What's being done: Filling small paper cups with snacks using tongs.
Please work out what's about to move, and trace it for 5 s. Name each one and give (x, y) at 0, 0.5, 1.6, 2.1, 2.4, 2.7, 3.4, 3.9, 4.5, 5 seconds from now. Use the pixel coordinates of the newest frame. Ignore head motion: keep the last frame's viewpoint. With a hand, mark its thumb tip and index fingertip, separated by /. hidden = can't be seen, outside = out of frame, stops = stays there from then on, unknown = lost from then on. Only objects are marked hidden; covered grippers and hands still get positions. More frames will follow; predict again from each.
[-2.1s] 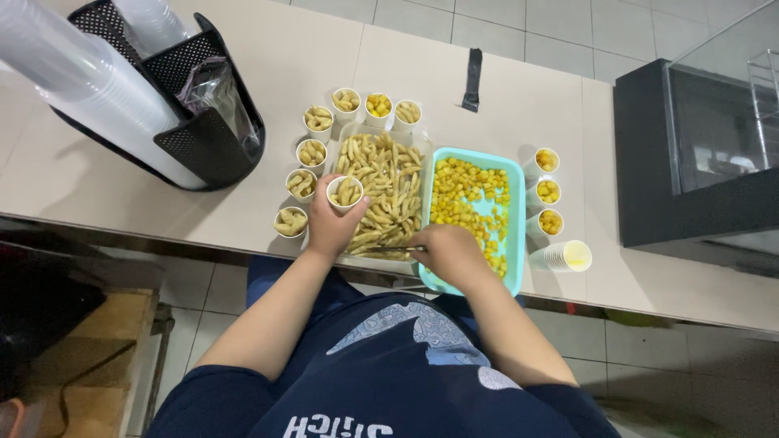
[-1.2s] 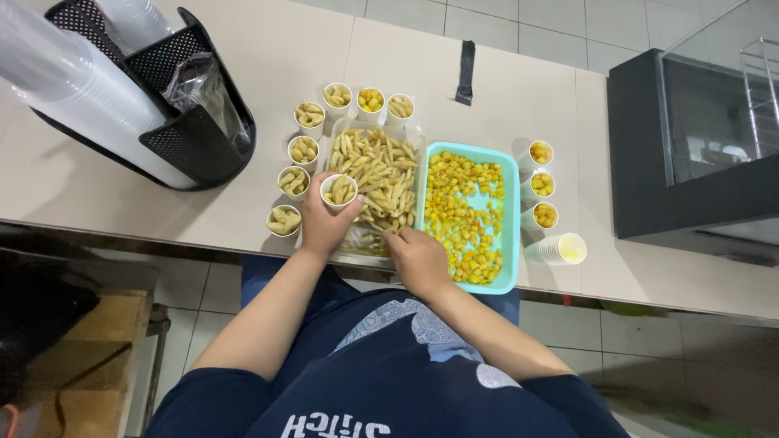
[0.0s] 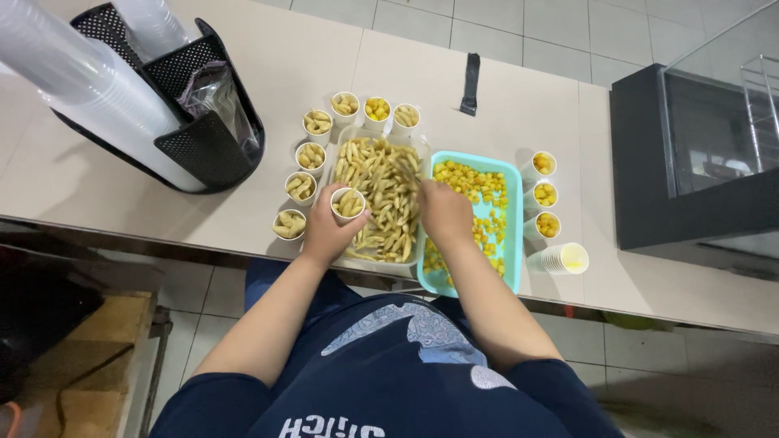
metal tongs: (411, 178) (403, 209) (396, 194) (411, 238) (422, 208) (438, 191) (425, 196) (404, 196) (384, 197) (379, 205)
right hand: (424, 193)/(426, 195) (419, 224)/(424, 218) (413, 212)/(414, 205) (421, 247)/(421, 238) (429, 221)/(431, 211) (445, 206)/(450, 200) (434, 212)/(442, 205) (415, 214)/(419, 207) (397, 220)/(398, 208) (391, 225)/(394, 212)

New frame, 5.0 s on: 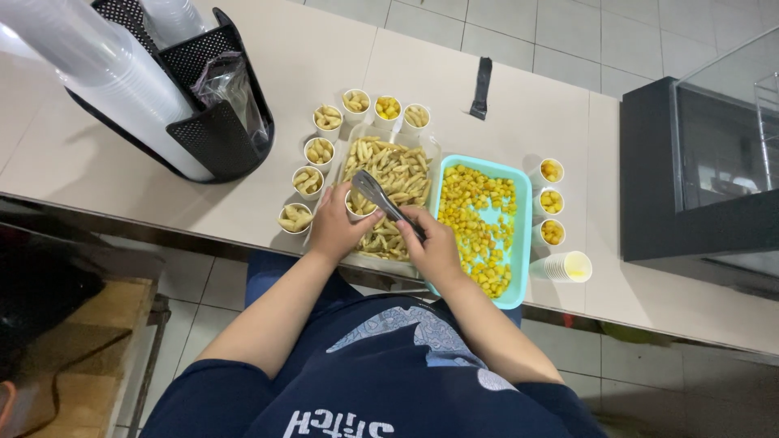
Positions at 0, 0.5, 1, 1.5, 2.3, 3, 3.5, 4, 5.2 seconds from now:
metal tongs: (387, 203) (398, 209) (393, 206) (394, 207) (389, 255) (385, 228) (416, 200) (409, 207) (378, 165)
small white paper cup of snack sticks: (360, 203) (359, 203) (360, 205) (361, 205) (360, 201) (349, 194) (355, 186) (359, 193) (364, 198)
left hand: (382, 213)/(354, 184) (382, 213)/(358, 184) (384, 216)/(358, 185) (384, 215)/(360, 185) (379, 212)/(355, 185) (373, 202)/(343, 178) (378, 195)/(350, 171) (380, 200)/(350, 179) (384, 207)/(355, 182)
right hand: (399, 223)/(402, 211) (414, 226)/(414, 214) (407, 227)/(410, 211) (410, 226)/(408, 213) (408, 261)/(401, 250) (401, 245)/(396, 232) (426, 221)/(429, 209) (416, 223)/(421, 211) (389, 181)/(392, 175)

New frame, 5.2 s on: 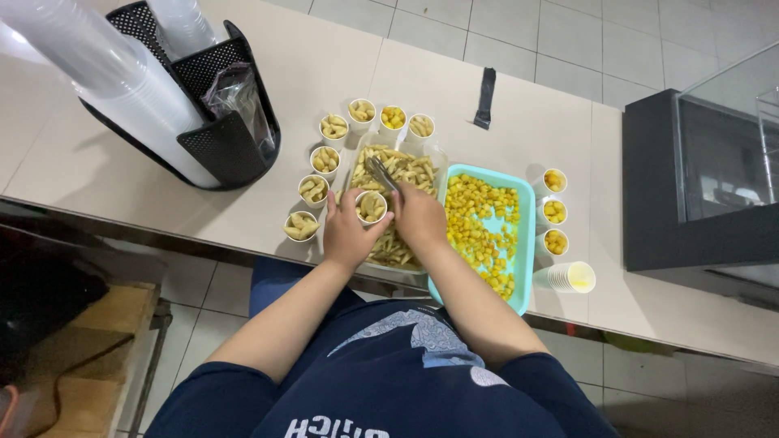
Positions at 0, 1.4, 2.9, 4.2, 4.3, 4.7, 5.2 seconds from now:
metal tongs: (385, 176) (409, 225) (405, 233) (409, 181) (398, 175) (395, 176) (413, 209)
right hand: (395, 192)/(398, 186) (428, 240)/(428, 225) (416, 250)/(414, 237) (417, 197)/(422, 189) (409, 191)/(413, 182) (407, 189)/(412, 180) (444, 224)/(435, 217)

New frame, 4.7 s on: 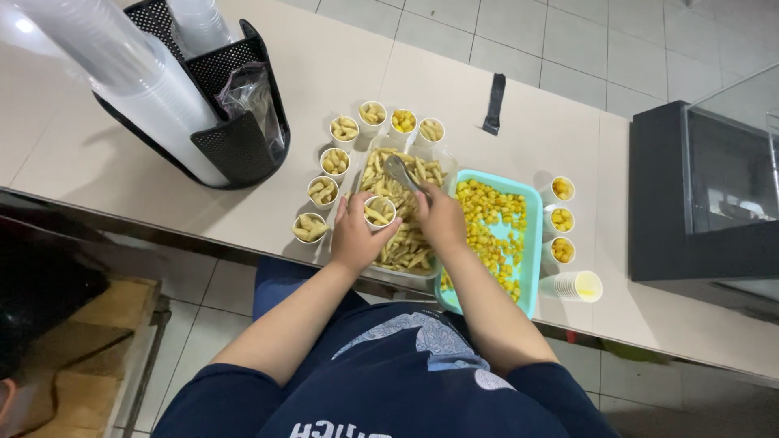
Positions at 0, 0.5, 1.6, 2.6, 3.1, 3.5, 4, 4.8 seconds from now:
metal tongs: (407, 179) (425, 213) (432, 211) (427, 248) (425, 250) (432, 251) (425, 234) (425, 234)
small white paper cup of snack sticks: (379, 212) (380, 212) (380, 212) (385, 233) (387, 238) (414, 252) (440, 276) (449, 279)
left hand: (398, 223)/(372, 196) (400, 223)/(373, 196) (400, 224)/(373, 196) (406, 248)/(385, 219) (407, 252)/(386, 221) (433, 271)/(418, 234) (457, 301)/(454, 262) (456, 311)/(456, 256)
right hand: (418, 193)/(423, 184) (457, 231)/(448, 223) (463, 234)/(457, 223) (428, 277)/(445, 246) (425, 285)/(449, 243) (430, 287)/(458, 236) (427, 300)/(457, 246) (433, 297)/(461, 247)

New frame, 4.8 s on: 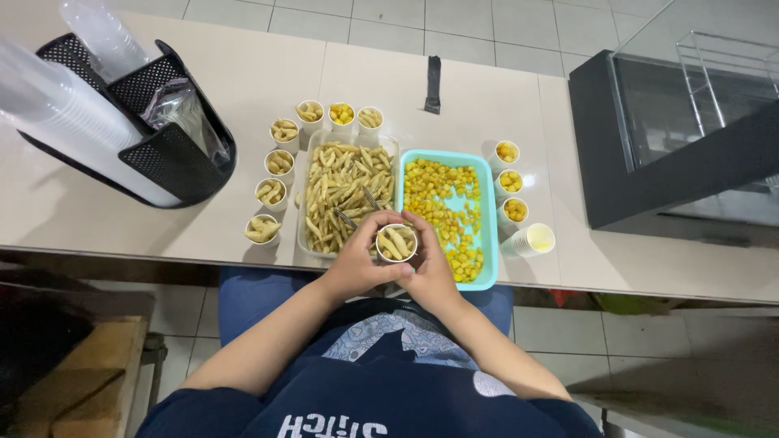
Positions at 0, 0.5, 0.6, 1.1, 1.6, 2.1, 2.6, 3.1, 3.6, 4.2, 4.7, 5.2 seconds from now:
small white paper cup of snack sticks: (396, 243) (424, 184) (426, 171) (428, 107) (401, 99) (400, 99) (398, 98) (408, 115) stops
stack of white paper cups: (531, 240) (531, 240) (531, 240) (531, 240) (531, 240) (531, 240) (531, 240) (531, 240) (531, 240) (531, 240) (526, 233) (547, 235)
left hand: (407, 271)/(400, 221) (377, 207)/(362, 167) (373, 198)/(357, 159) (344, 141)/(328, 125) (342, 130)/(329, 122) (344, 132)/(332, 125) (344, 133)/(333, 128) (348, 136)/(337, 131) (419, 189)/(413, 172) (493, 230)/(488, 209) (507, 245)/(505, 219) (523, 250)/(523, 229)
right hand: (387, 265)/(405, 213) (407, 207)/(428, 167) (409, 194)/(430, 157) (414, 127)/(432, 100) (390, 117)/(405, 95) (390, 119)/(403, 95) (390, 119)/(402, 94) (422, 123)/(439, 102) (460, 233)/(477, 208) (536, 275)/(556, 257) (522, 238)/(569, 226) (543, 231)/(584, 219)

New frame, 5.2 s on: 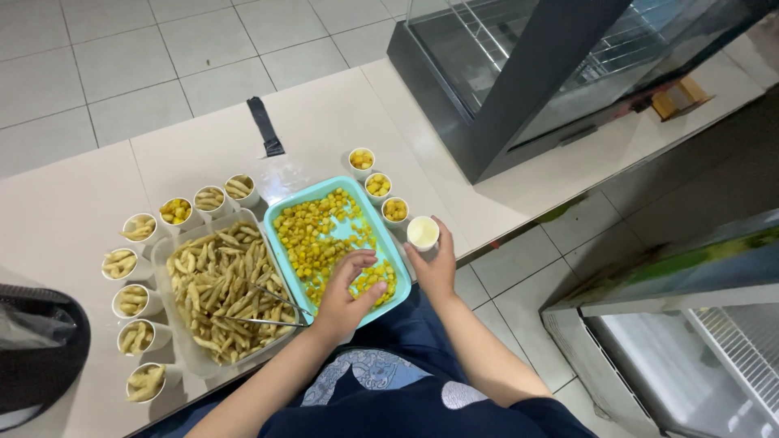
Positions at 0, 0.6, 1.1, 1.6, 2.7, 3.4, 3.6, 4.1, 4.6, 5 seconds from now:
metal tongs: (275, 310) (275, 310) (275, 310) (275, 310) (275, 310) (275, 310) (275, 310) (286, 300) (278, 291) (286, 297)
stack of white paper cups: (424, 237) (406, 278) (405, 290) (406, 304) (430, 240) stops
empty small white paper cup: hidden hidden (382, 278) (380, 289) (376, 264) (335, 276) (296, 295) (212, 330) (178, 322) (180, 322)
left hand: (382, 285)/(375, 264) (388, 287)/(391, 277) (381, 301)/(378, 292) (393, 316)/(393, 264) (393, 282)/(374, 249) (357, 296)/(335, 258) (320, 312)/(293, 277) (242, 341)/(206, 316) (208, 316)/(164, 309) (209, 319)/(170, 311)
right hand: (406, 245)/(434, 218) (393, 299)/(415, 243) (391, 315)/(396, 264) (388, 324)/(399, 278) (413, 250)/(442, 223) (405, 273)/(436, 239) (354, 291)/(370, 255) (267, 342)/(266, 301) (270, 327)/(262, 294) (282, 330)/(273, 307)

